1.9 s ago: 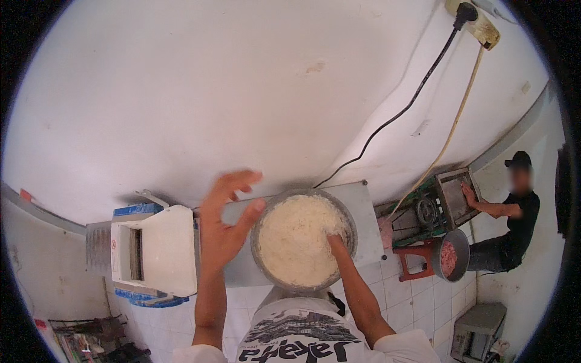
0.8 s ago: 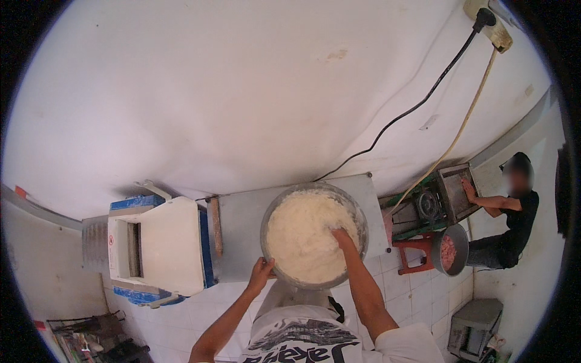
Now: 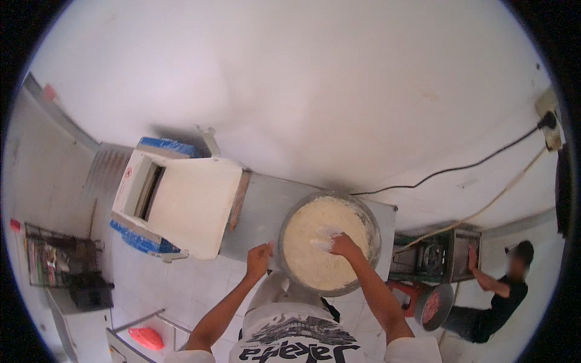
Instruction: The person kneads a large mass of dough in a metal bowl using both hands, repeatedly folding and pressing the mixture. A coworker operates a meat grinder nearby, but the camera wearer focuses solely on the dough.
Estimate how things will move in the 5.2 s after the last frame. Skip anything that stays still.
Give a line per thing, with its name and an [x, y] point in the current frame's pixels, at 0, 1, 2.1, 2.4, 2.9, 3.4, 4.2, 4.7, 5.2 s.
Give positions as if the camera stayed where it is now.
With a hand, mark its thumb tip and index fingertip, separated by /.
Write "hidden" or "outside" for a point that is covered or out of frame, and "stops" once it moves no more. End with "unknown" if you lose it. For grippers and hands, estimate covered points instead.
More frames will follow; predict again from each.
large grey mixing bowl: [330, 243] [326, 235] [331, 219] [331, 227] [328, 232] [329, 229] [324, 235] [325, 237] [326, 230]
pale crumbly dough: [326, 244] [324, 239] [333, 210] [334, 223] [327, 228] [329, 229] [321, 240] [324, 239] [325, 234]
left hand: [272, 245]/[270, 250] [284, 253]/[272, 238] [294, 237]/[283, 221] [309, 264]/[288, 250] [296, 266]/[276, 245] [314, 275]/[287, 265] [287, 259]/[270, 242] [308, 279]/[276, 262] [291, 239]/[274, 224]
right hand: [319, 249]/[321, 239] [324, 245]/[316, 233] [344, 207]/[334, 194] [303, 223]/[290, 211] [354, 253]/[346, 241] [304, 240]/[300, 234] [322, 246]/[313, 238] [301, 244]/[297, 235] [343, 239]/[334, 231]

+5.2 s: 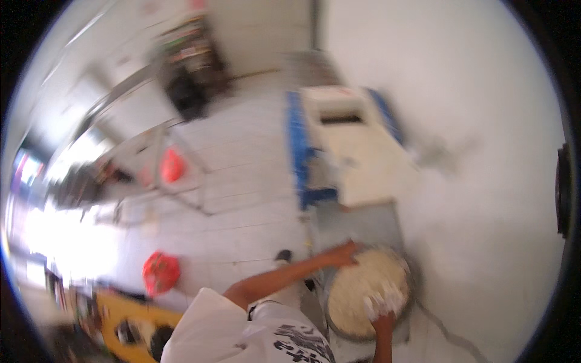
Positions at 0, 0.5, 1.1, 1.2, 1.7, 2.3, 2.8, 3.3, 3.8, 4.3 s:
large grey mixing bowl: [370, 292] [363, 272] [366, 274] [362, 273] [366, 276] [365, 294] [365, 294] [363, 289] [361, 290] [366, 299]
pale crumbly dough: [367, 293] [361, 276] [366, 275] [363, 273] [369, 276] [360, 293] [356, 292] [359, 287] [356, 287] [353, 295]
left hand: [356, 267]/[362, 245] [338, 295]/[341, 271] [343, 281]/[346, 259] [340, 291]/[340, 269] [336, 284]/[347, 267] [322, 247]/[314, 245] [348, 252]/[353, 247] [372, 242]/[371, 237] [366, 242]/[361, 242] [370, 264]/[380, 244]
right hand: [367, 311]/[373, 300] [360, 262]/[364, 247] [355, 267]/[361, 251] [353, 265]/[358, 249] [355, 274]/[365, 258] [369, 293]/[374, 293] [357, 301]/[359, 303] [340, 294]/[340, 293] [343, 277]/[348, 270] [350, 275]/[353, 275]

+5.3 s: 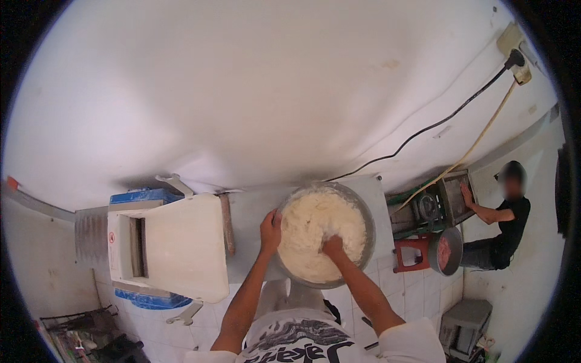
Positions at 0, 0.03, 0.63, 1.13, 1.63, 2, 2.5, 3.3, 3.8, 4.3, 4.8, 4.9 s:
large grey mixing bowl: [324, 235] [299, 238] [312, 233] [298, 234] [293, 235] [297, 234] [308, 232] [304, 232] [299, 234] [294, 240] [296, 237] [298, 237]
pale crumbly dough: [321, 236] [297, 240] [312, 234] [297, 235] [291, 237] [296, 236] [307, 233] [303, 233] [296, 236] [288, 245] stops
left hand: [249, 223]/[245, 219] [253, 224]/[248, 220] [264, 230]/[257, 224] [251, 235]/[244, 230] [246, 236]/[239, 231] [251, 234]/[244, 229] [249, 234]/[242, 229] [251, 234]/[245, 229] [250, 228]/[242, 222] [250, 224]/[247, 216] [249, 232]/[245, 224] [250, 233]/[245, 225]
right hand: [296, 251]/[296, 246] [300, 246]/[300, 241] [294, 222]/[296, 217] [305, 235]/[306, 231] [298, 214]/[297, 209] [313, 209]/[315, 199] [282, 225]/[281, 220] [278, 250]/[278, 246] [299, 268]/[292, 254] [314, 224]/[314, 220] [310, 269]/[302, 261] [317, 263]/[309, 256]

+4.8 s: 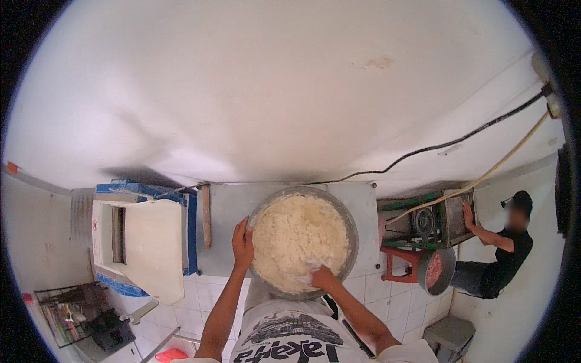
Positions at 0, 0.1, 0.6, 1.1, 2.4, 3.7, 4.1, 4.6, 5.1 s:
left hand: [250, 228]/[248, 218] [251, 228]/[248, 218] [250, 229]/[248, 219] [258, 242]/[248, 228] [254, 230]/[252, 225] [251, 232]/[249, 226] [247, 231]/[245, 226] [261, 272]/[253, 261] [275, 278]/[259, 265]
right hand: [311, 274]/[306, 264] [320, 270]/[314, 261] [289, 243]/[292, 236] [302, 229]/[301, 222] [328, 231]/[333, 224] [310, 235]/[305, 224] [299, 239]/[297, 230] [305, 246]/[294, 235] [303, 239]/[298, 232]

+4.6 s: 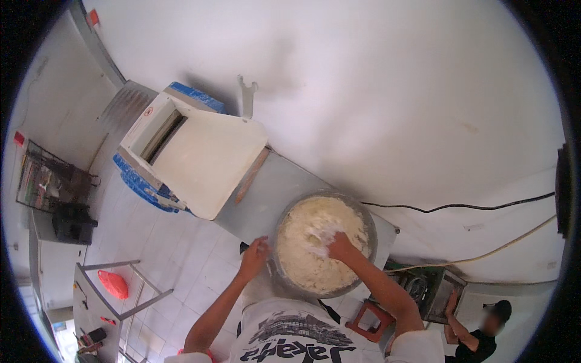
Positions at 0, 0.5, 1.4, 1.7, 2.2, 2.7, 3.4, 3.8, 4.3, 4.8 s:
large grey mixing bowl: [323, 243] [323, 245] [335, 238] [317, 238] [318, 236] [311, 238] [326, 234] [313, 238] [319, 235] [322, 237]
pale crumbly dough: [321, 245] [320, 245] [334, 239] [315, 237] [316, 234] [311, 236] [324, 233] [310, 240] [315, 236] [322, 237]
left hand: [271, 249]/[268, 237] [280, 262]/[271, 243] [292, 264]/[284, 251] [277, 214]/[276, 208] [273, 261]/[258, 243] [272, 248]/[266, 225] [281, 267]/[263, 248] [271, 246]/[264, 227] [274, 241]/[266, 224] [277, 242]/[269, 224]
right hand: [320, 248]/[316, 234] [315, 244]/[313, 236] [309, 219]/[310, 214] [334, 257]/[332, 245] [300, 227]/[299, 217] [326, 247]/[321, 235] [290, 215]/[291, 210] [321, 240]/[315, 228] [322, 230]/[318, 219] [320, 243]/[316, 232]

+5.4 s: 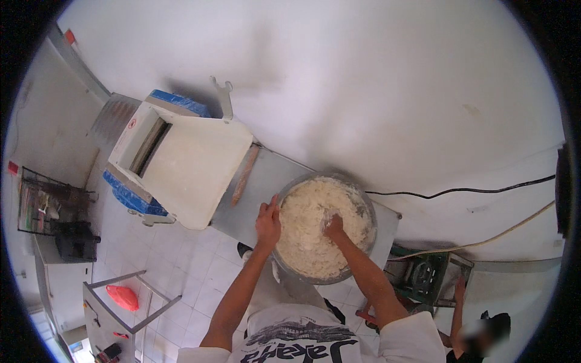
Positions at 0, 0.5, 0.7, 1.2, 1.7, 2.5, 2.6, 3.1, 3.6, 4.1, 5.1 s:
pale crumbly dough: [322, 228] [322, 225] [314, 229] [316, 231] [313, 238] [318, 240] [312, 237] [316, 240] [316, 239] [314, 236] [312, 236]
left hand: [276, 209]/[275, 195] [277, 211]/[275, 196] [269, 222]/[265, 208] [281, 195]/[279, 191] [274, 208]/[273, 197] [281, 202]/[279, 192] [279, 201]/[277, 191] [281, 201]/[280, 192] [281, 200]/[279, 191] stops
right hand: [319, 229]/[327, 216] [307, 226]/[315, 213] [304, 232]/[309, 218] [297, 224]/[304, 216] [324, 257]/[330, 250] [314, 257]/[322, 248] [310, 242]/[320, 233] [332, 243]/[340, 238] [328, 246]/[336, 238] [311, 276]/[310, 264] [339, 224]/[340, 217]

